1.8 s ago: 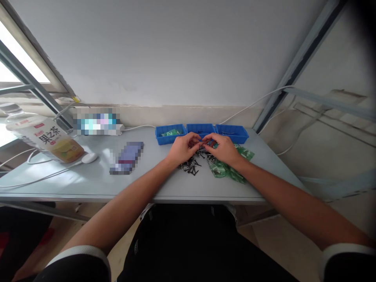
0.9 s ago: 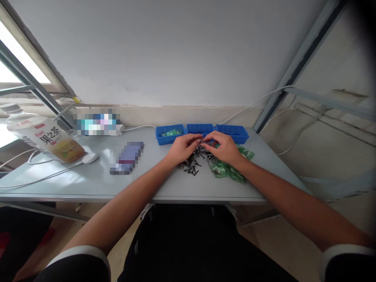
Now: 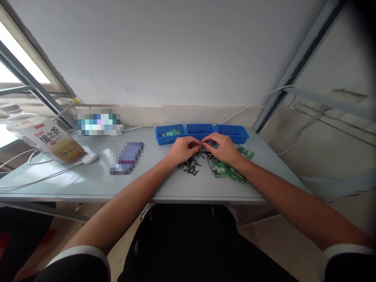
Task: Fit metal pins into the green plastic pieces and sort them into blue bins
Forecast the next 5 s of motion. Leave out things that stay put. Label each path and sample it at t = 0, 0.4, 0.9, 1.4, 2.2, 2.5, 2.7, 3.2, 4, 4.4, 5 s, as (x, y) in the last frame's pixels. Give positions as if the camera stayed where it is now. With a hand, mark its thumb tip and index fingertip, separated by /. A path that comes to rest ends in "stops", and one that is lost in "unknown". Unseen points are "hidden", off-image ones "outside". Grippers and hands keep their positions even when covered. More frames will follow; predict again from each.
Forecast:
small metal pin: (201, 143) (201, 143) (202, 142) (203, 143) (202, 142) (204, 137) (216, 125) hidden hidden hidden hidden
left hand: (198, 147)/(202, 147) (201, 143)/(201, 138) (203, 142)/(203, 137) (204, 146)/(203, 145) (203, 145)/(203, 144) (203, 145)/(201, 139) (202, 153)/(202, 144) (196, 150)/(200, 147) (194, 147)/(199, 145) (198, 146)/(202, 142) (197, 143)/(200, 139)
right hand: (205, 144)/(203, 144) (203, 148)/(203, 147) (203, 146)/(202, 147) (204, 147)/(203, 145) (203, 146)/(202, 144) (204, 141)/(205, 140) (213, 131)/(215, 131) (203, 148)/(202, 146) (205, 147)/(203, 146) (205, 143)/(202, 141) (204, 144)/(202, 141)

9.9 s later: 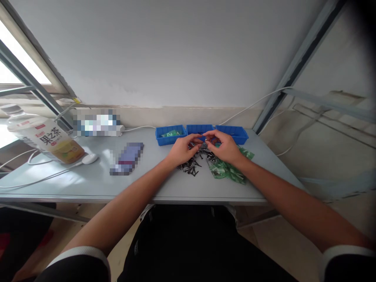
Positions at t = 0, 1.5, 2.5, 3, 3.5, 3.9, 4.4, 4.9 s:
small metal pin: (204, 142) (204, 141) (203, 142) (203, 140) (203, 140) (215, 126) hidden hidden
left hand: (199, 146)/(203, 137) (203, 143)/(204, 141) (204, 145)/(204, 143) (204, 143)/(203, 142) (203, 142)/(202, 141) (201, 151)/(201, 145) (197, 153)/(199, 152) (194, 149)/(197, 150)
right hand: (207, 142)/(204, 136) (206, 145)/(205, 132) (203, 145)/(199, 144) (202, 145)/(201, 145) (202, 144)/(201, 145) (212, 131)/(210, 133) (204, 142)/(205, 144) (204, 153)/(201, 153)

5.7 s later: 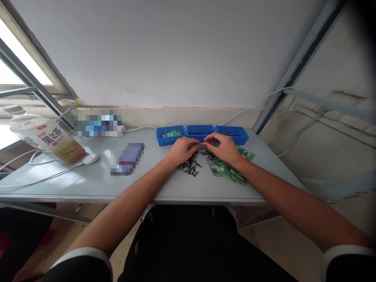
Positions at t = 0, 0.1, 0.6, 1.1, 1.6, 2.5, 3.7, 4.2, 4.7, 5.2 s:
left hand: (198, 147)/(202, 145) (198, 144)/(201, 143) (200, 143)/(203, 138) (197, 141)/(200, 137) (199, 146)/(200, 137) (202, 144)/(205, 138) (202, 143)/(200, 134) (204, 146)/(205, 144) (202, 143)/(202, 142) (204, 146)/(205, 145)

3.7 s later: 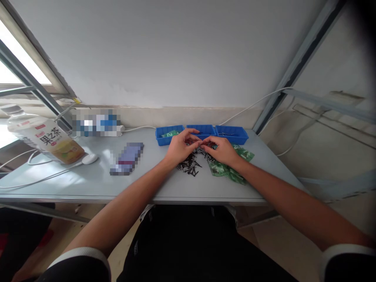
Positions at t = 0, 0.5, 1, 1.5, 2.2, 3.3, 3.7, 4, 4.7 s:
small metal pin: (202, 143) (203, 142) (202, 141) (203, 142) (203, 141) (220, 124) (222, 124) hidden hidden
left hand: (201, 143)/(199, 133) (203, 146)/(204, 144) (202, 143)/(201, 142) (203, 146)/(204, 145) (202, 144)/(203, 143) (201, 151)/(201, 144) (197, 153)/(200, 148) (196, 152)/(198, 148) (193, 150)/(197, 150)
right hand: (202, 147)/(201, 145) (202, 146)/(201, 145) (201, 145)/(200, 146) (203, 147)/(200, 145) (202, 146)/(200, 144) (216, 129)/(214, 130) (217, 128)/(216, 130) (225, 123)/(224, 126) (219, 126)/(218, 133)

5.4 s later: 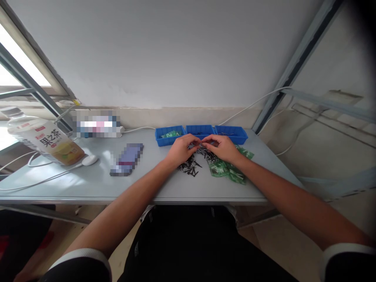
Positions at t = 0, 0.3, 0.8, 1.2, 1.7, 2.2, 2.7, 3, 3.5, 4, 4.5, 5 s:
left hand: (199, 146)/(201, 144) (201, 146)/(203, 142) (199, 145)/(205, 141) (198, 146)/(200, 143) (199, 148)/(198, 144) (201, 146)/(200, 140) (199, 145)/(205, 139) (196, 143)/(200, 141) (199, 145)/(199, 143) (203, 145)/(204, 136) (203, 144)/(204, 142) (203, 144)/(203, 143)

